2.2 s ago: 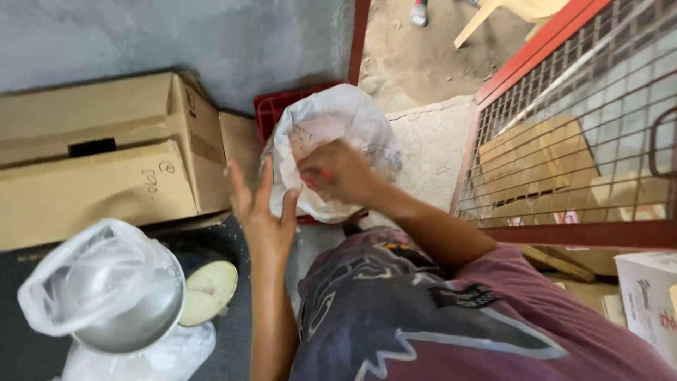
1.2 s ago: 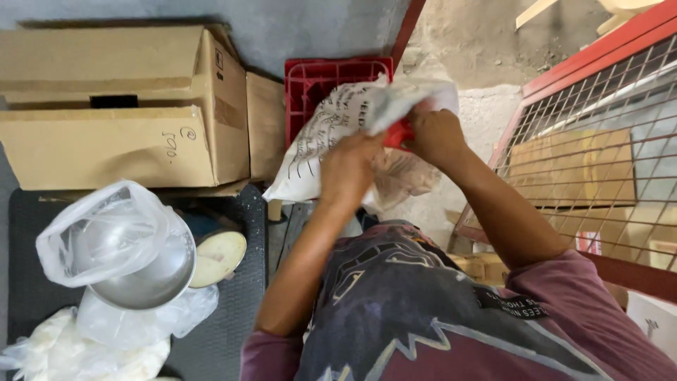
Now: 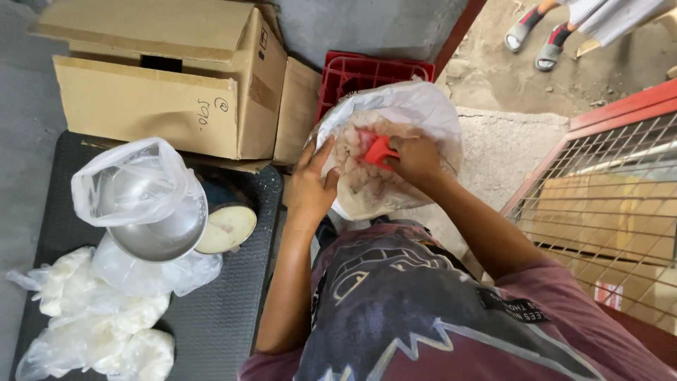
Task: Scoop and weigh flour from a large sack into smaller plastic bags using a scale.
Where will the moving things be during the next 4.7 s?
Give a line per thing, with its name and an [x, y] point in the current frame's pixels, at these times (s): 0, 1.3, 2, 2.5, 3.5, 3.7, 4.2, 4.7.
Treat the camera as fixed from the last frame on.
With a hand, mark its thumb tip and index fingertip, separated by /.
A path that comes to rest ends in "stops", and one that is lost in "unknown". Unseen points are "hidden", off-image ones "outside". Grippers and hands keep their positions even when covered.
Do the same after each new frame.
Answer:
red plastic scoop: [377, 149] [211, 203] [109, 239] [101, 241] [86, 242] [109, 239] [203, 203] [318, 151]
large white flour sack: [387, 148] [359, 144] stops
open clear plastic bag: [132, 183] [134, 203] [139, 211] [146, 210] [146, 209] [137, 210] [116, 190] [116, 190]
left hand: [338, 171]/[331, 136] [107, 231]/[82, 216] [114, 262]/[73, 245] [124, 262]/[87, 241] [122, 258]/[81, 245] [113, 267]/[72, 255] [156, 253]/[110, 244] [270, 203]/[240, 184]
right hand: [383, 163]/[391, 149] [248, 212]/[255, 196] [131, 240]/[121, 212] [123, 239]/[115, 236] [118, 242]/[113, 241] [145, 250]/[141, 234] [238, 211]/[243, 205] [352, 164]/[360, 158]

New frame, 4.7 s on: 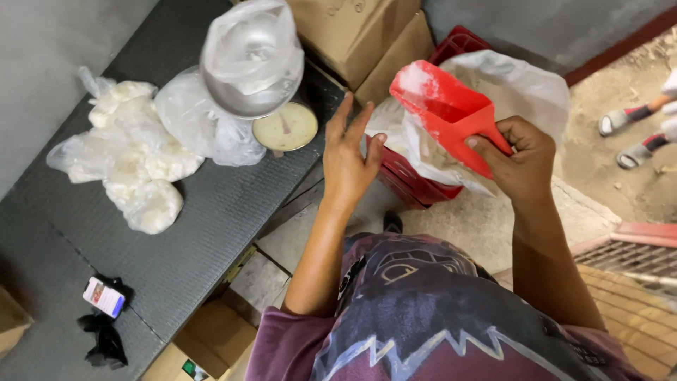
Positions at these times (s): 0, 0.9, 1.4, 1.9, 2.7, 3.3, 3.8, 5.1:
red plastic scoop: [446, 113] [465, 129] [442, 124] [436, 122] [490, 129] [376, 108] [240, 73] [179, 74]
open clear plastic bag: [251, 48] [251, 48] [251, 48] [251, 48] [251, 48] [251, 48] [213, 87] [246, 79]
left hand: [382, 136]/[370, 105] [415, 165]/[406, 124] [419, 165]/[410, 125] [419, 167]/[413, 128] [392, 125]/[378, 82] [274, 128]/[241, 90] [170, 104]/[138, 78] [210, 114]/[188, 76]
right hand: [471, 140]/[483, 138] [473, 144]/[484, 133] [447, 136]/[457, 129] [439, 134]/[446, 129] [521, 150]/[532, 148] [415, 125]/[429, 119] [275, 80]/[286, 66] [197, 73]/[204, 74]

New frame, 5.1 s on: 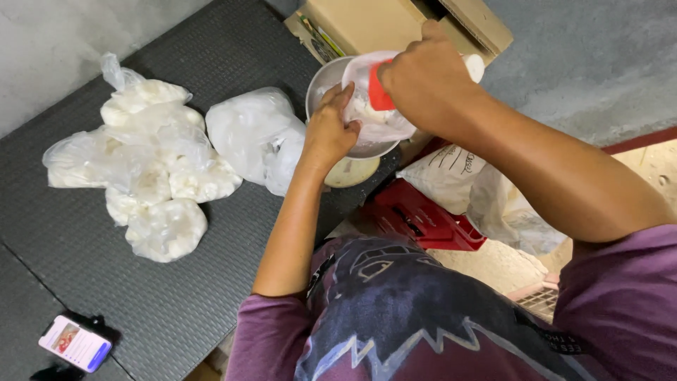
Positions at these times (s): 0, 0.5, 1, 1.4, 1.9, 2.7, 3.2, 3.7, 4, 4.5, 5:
red plastic scoop: [383, 85] [409, 86] [491, 134] [573, 170] [551, 214] [501, 210] [510, 209] [504, 202] [511, 206] [502, 203] [507, 188]
open clear plastic bag: [373, 101] [372, 97] [376, 79] stops
left hand: [355, 124]/[351, 84] [354, 121]/[348, 79] [428, 132]/[426, 90] [498, 183]/[502, 148] [507, 221]/[528, 192] [490, 212]/[499, 184] [503, 218]/[509, 185] [510, 218]/[513, 185] stops
right hand: [406, 91]/[410, 93] [429, 109]/[437, 93] [515, 156]/[522, 157] [596, 192]/[602, 196] [560, 227]/[572, 223] [506, 220]/[514, 221] [514, 222]/[522, 221] [507, 215]/[513, 214] [514, 218]/[520, 215] [503, 214]/[508, 213] [505, 199]/[512, 197]

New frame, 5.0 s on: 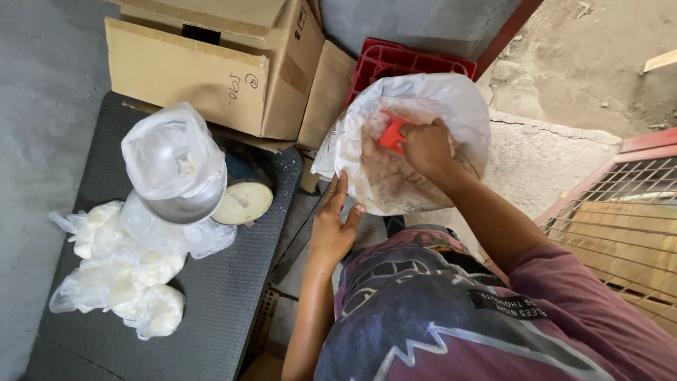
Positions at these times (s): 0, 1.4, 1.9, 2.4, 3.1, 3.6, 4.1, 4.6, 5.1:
red plastic scoop: [394, 133] [385, 144] [421, 169] [300, 189] [133, 219] [115, 233] [95, 245] [96, 245] [175, 225]
open clear plastic bag: [171, 152] [171, 152] [171, 152] [171, 152] [159, 196] [188, 174] [190, 186] [185, 183] [157, 178]
left hand: [361, 206]/[342, 171] [360, 205]/[342, 172] [336, 204]/[310, 169] [220, 239]/[188, 218] [128, 257]/[91, 247] [138, 241]/[126, 231] [150, 260]/[113, 244] [134, 263]/[94, 251] [118, 284]/[85, 275]
right hand: [399, 146]/[406, 137] [397, 157]/[399, 148] [453, 180]/[463, 171] [338, 196]/[339, 186] [151, 218]/[156, 205] [131, 236]/[118, 218] [116, 248]/[121, 246] [122, 247]/[105, 240] [201, 230]/[204, 228]

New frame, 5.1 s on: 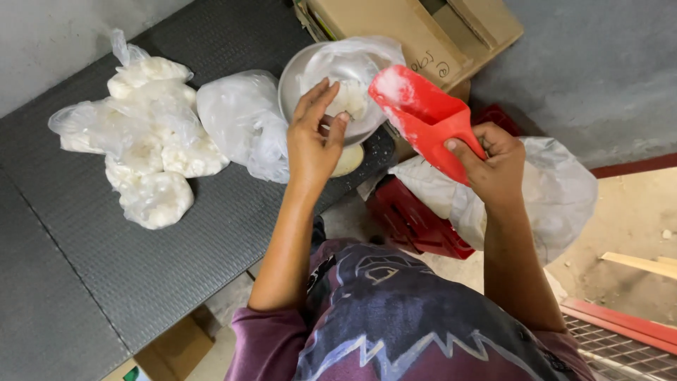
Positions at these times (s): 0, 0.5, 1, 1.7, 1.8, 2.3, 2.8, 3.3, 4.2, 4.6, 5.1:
red plastic scoop: [427, 119] [525, 149] [591, 196] [524, 199] [523, 193] [510, 180] [540, 200] [604, 216] [504, 159] [455, 117] [412, 77]
open clear plastic bag: [351, 83] [351, 83] [351, 83] [351, 83] [351, 83] [351, 83] [351, 83] [351, 83] [351, 83] [354, 71] [373, 82]
left hand: [341, 118]/[335, 84] [471, 161]/[479, 133] [532, 187]/[544, 162] [514, 209]/[531, 180] [516, 208]/[533, 180] [520, 211]/[536, 183] [519, 209]/[535, 178] [540, 182]/[553, 151] [436, 151]/[442, 116] [365, 111]/[365, 75] [348, 101]/[344, 71]
right hand: [451, 143]/[457, 143] [543, 173]/[549, 175] [614, 223]/[619, 224] [530, 215]/[533, 208] [526, 210]/[530, 203] [513, 193]/[517, 189] [545, 216]/[551, 208] [624, 245]/[634, 238] [532, 186]/[545, 176] [488, 143]/[503, 135] [435, 95]/[445, 77]

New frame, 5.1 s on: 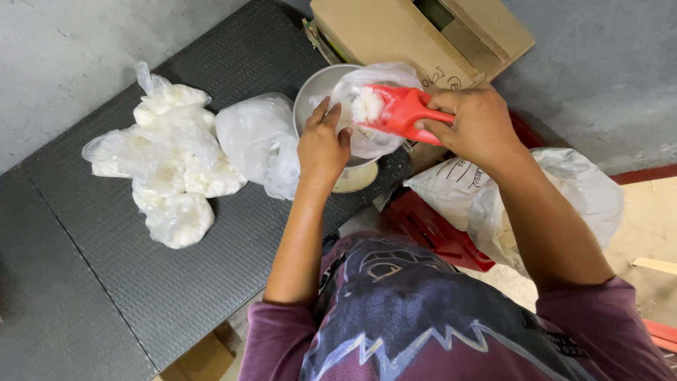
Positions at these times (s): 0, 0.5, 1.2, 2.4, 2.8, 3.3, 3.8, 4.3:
red plastic scoop: [400, 111] [389, 85] [410, 117] [612, 195] [569, 212] [566, 171] [529, 183] [523, 185]
open clear plastic bag: [372, 108] [368, 107] [376, 109] [372, 88] stops
left hand: [346, 133]/[340, 107] [341, 132]/[345, 98] [343, 127]/[339, 94] [532, 188]/[545, 164] [531, 204]/[549, 182] [521, 207]/[541, 180] stops
right hand: [423, 126]/[431, 108] [395, 113]/[400, 111] [433, 138]/[451, 130] [643, 220]/[652, 221] [582, 231]/[589, 223] [562, 185]/[562, 185] [535, 199]/[532, 197] [525, 201]/[531, 197]

